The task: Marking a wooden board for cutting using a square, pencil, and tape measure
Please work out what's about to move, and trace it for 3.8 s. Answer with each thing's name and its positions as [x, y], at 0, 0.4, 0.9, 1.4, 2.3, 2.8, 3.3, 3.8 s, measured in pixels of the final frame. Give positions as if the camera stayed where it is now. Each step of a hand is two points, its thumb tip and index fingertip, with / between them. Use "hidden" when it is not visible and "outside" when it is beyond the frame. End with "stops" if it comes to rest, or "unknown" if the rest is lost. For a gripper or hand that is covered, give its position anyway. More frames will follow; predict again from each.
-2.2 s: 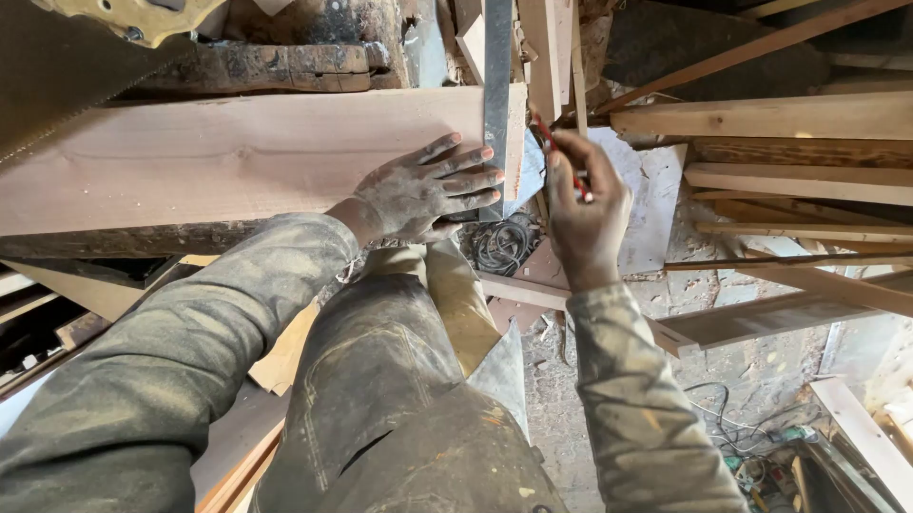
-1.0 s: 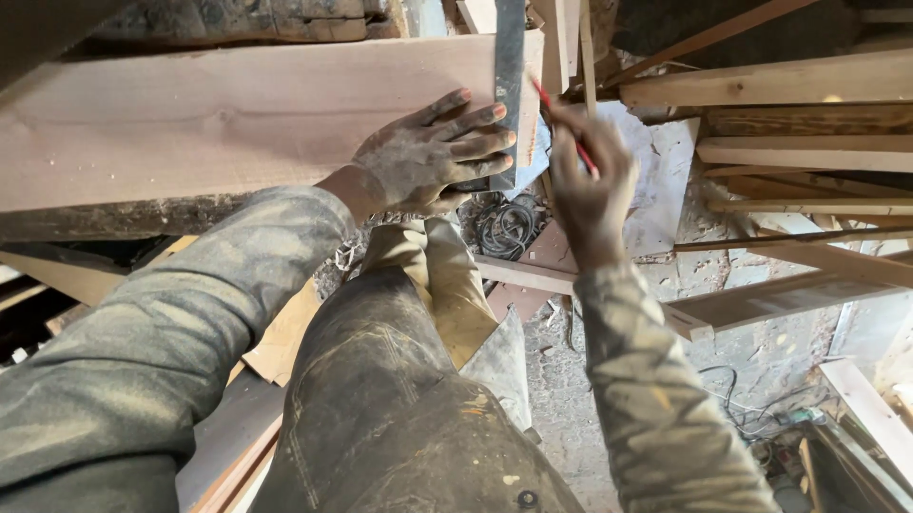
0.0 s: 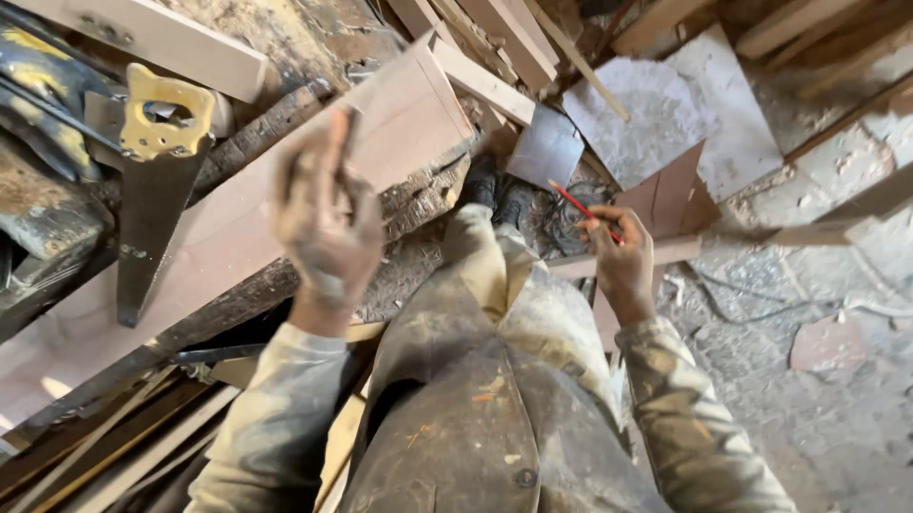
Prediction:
metal try square: [349, 107] [451, 138] [455, 159] [456, 163] [449, 165] [451, 166] [453, 160] [445, 156]
red pencil: [583, 211] [579, 224] [570, 226] [521, 187] [512, 187] [493, 172] [518, 171] [495, 128]
left hand: [347, 172]/[337, 121] [424, 156]/[425, 133] [436, 169]/[426, 165] [434, 174]/[430, 165] [437, 171]/[426, 154] [439, 173]/[431, 161] stops
right hand: [595, 221]/[592, 212] [597, 238]/[585, 230] [588, 235]/[575, 231] [538, 197]/[528, 194] [532, 198]/[522, 192] [512, 185]/[502, 177] [542, 189]/[531, 181] [524, 147]/[508, 138]

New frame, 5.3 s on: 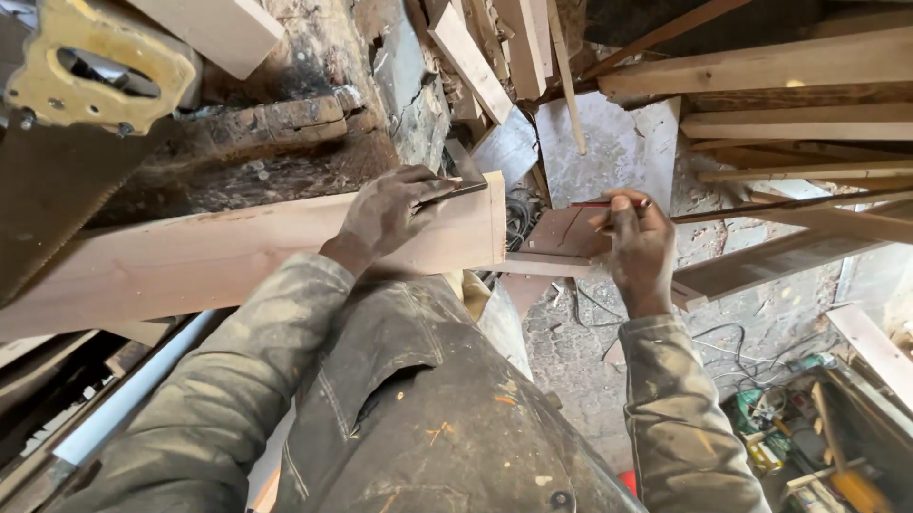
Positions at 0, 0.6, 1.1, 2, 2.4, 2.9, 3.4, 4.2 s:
metal try square: [468, 177] [476, 166] [476, 160] [467, 191] [454, 287] [511, 438] [469, 399] [432, 393]
red pencil: [606, 204] [527, 141] [512, 142] [612, 233] [547, 290] [546, 421] [493, 445] [440, 451]
hand saw with yellow handle: [64, 157] [64, 157] [64, 157] [64, 157] [64, 157] [64, 157] [64, 157] outside
left hand: [435, 206]/[449, 194] [448, 198]/[459, 186] [450, 196]/[459, 184] [438, 209]/[451, 192] [428, 317]/[435, 299] [490, 508]/[502, 491] [161, 231]/[131, 199] outside
right hand: [621, 196]/[606, 196] [535, 128]/[523, 135] [512, 134]/[502, 135] [630, 185]/[612, 218] [537, 293]/[536, 280] [521, 415]/[527, 411] [473, 434]/[476, 433] [423, 440]/[425, 445]

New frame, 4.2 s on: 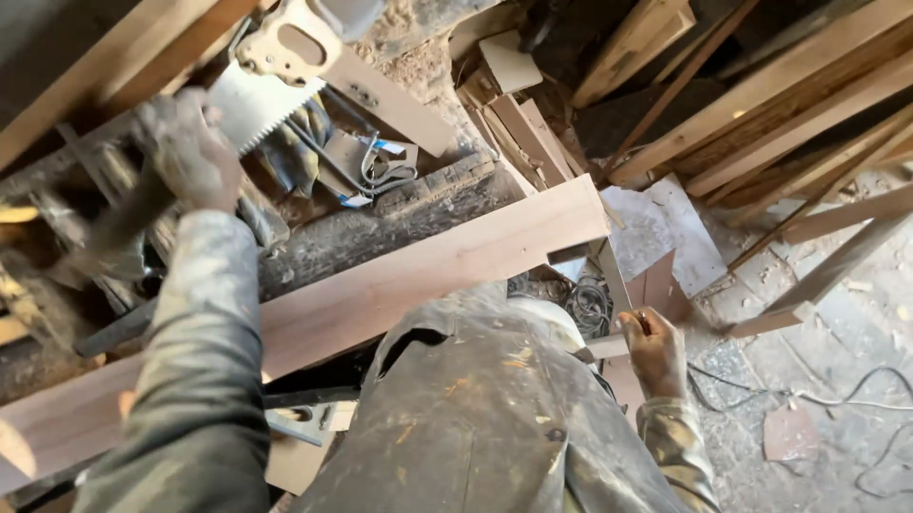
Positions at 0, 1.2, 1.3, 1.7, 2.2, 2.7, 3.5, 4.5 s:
long pale wooden board: [271, 338] [263, 351] [247, 356] [279, 330] [303, 322] [325, 340] [389, 292] [437, 238]
metal try square: [611, 271] [472, 204] [477, 218] [479, 213] [540, 148] [577, 198] [612, 171] [611, 157]
red pencil: [638, 321] hidden hidden hidden hidden hidden hidden [676, 116]
left hand: [206, 106]/[206, 114] [462, 235]/[449, 239] [470, 247]/[457, 253] [484, 240]/[471, 245] [541, 195]/[523, 187] [572, 208]/[562, 196] [596, 197]/[600, 188] [603, 179]/[604, 169]
right hand: [620, 316]/[623, 326] [579, 196]/[571, 192] [574, 195]/[566, 192] [603, 120]/[583, 131] [628, 128]/[606, 157] [642, 155]/[622, 175] [633, 159]/[618, 161] [674, 111]/[665, 117]

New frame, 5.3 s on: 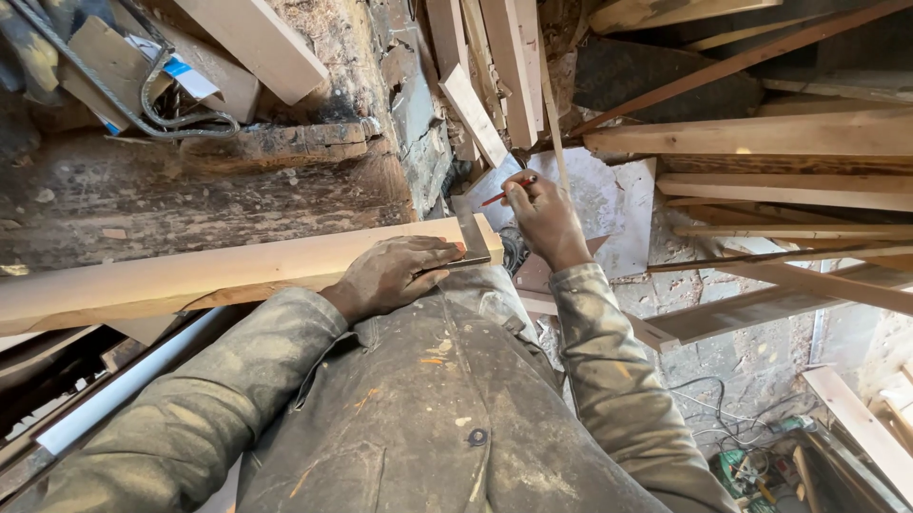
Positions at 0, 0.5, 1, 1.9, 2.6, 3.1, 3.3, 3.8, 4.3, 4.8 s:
long pale wooden board: [200, 278] [200, 278] [200, 278] [200, 278] [200, 278] [200, 278] [200, 278] outside [37, 320] [60, 330]
metal try square: [472, 239] [472, 237] [473, 239] [385, 213] outside outside outside stops
red pencil: [506, 192] [514, 196] [482, 195] [570, 281] [518, 292] [426, 334] [342, 335] [254, 257] [271, 251] [288, 245]
left hand: [446, 274]/[461, 257] [446, 272]/[460, 257] [446, 273]/[461, 256] [333, 248]/[335, 215] outside outside outside outside [307, 369]/[315, 336] [438, 361]/[463, 331]
right hand: [508, 191]/[501, 195] [503, 189]/[502, 204] [477, 191]/[476, 205] [585, 262]/[570, 273] [528, 281]/[518, 284] [430, 317]/[429, 323] [338, 339]/[332, 318] [287, 326]/[266, 287] [300, 291]/[296, 260] [300, 298]/[291, 269]

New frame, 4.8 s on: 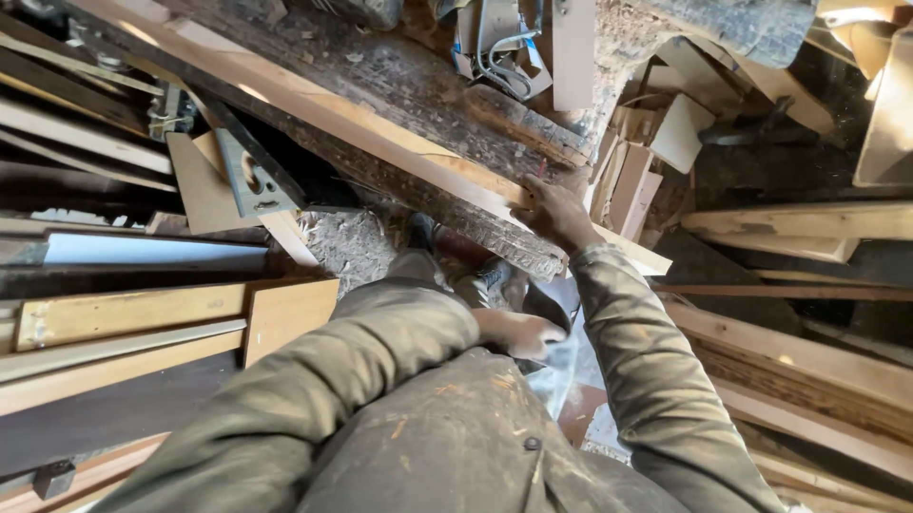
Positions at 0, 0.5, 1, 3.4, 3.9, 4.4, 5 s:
long pale wooden board: [342, 121] [290, 96] [241, 60] [286, 30] [288, 108] [338, 118] [338, 121]
red pencil: [542, 171] [533, 184] [324, 77] hidden hidden hidden hidden
left hand: [546, 352]/[572, 341] [482, 261]/[483, 258] [286, 193]/[294, 192] [497, 226]/[507, 223] [316, 175]/[303, 166] [286, 91]/[297, 84] [248, 79]/[253, 38]
right hand: [513, 215]/[517, 193] [505, 229]/[509, 207] [315, 149]/[322, 116] unknown

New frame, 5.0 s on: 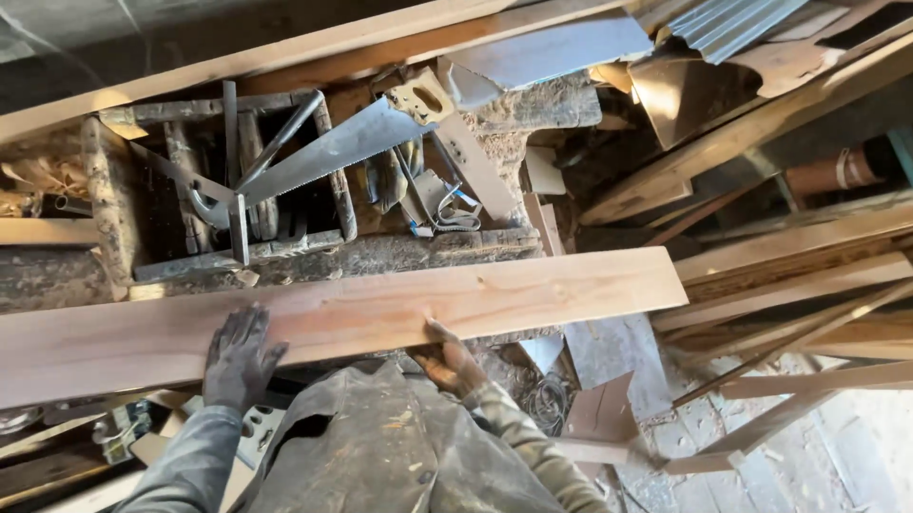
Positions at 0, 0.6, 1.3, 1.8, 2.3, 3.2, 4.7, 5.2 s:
long pale wooden board: [314, 321] [248, 334] [240, 331] [267, 327] [317, 314] stops
left hand: [285, 346]/[266, 312] [283, 336]/[266, 328] [294, 315]/[285, 305] [351, 315]/[347, 305] [492, 362]/[499, 350] [591, 347]/[585, 349] [539, 410]/[521, 411] unknown
right hand: [428, 321]/[416, 330] [560, 351]/[548, 352] [559, 350]/[546, 342] [600, 373]/[576, 397] [539, 434]/[522, 417] [655, 400]/[642, 398] [700, 329]/[682, 318] [630, 274]/[624, 263]

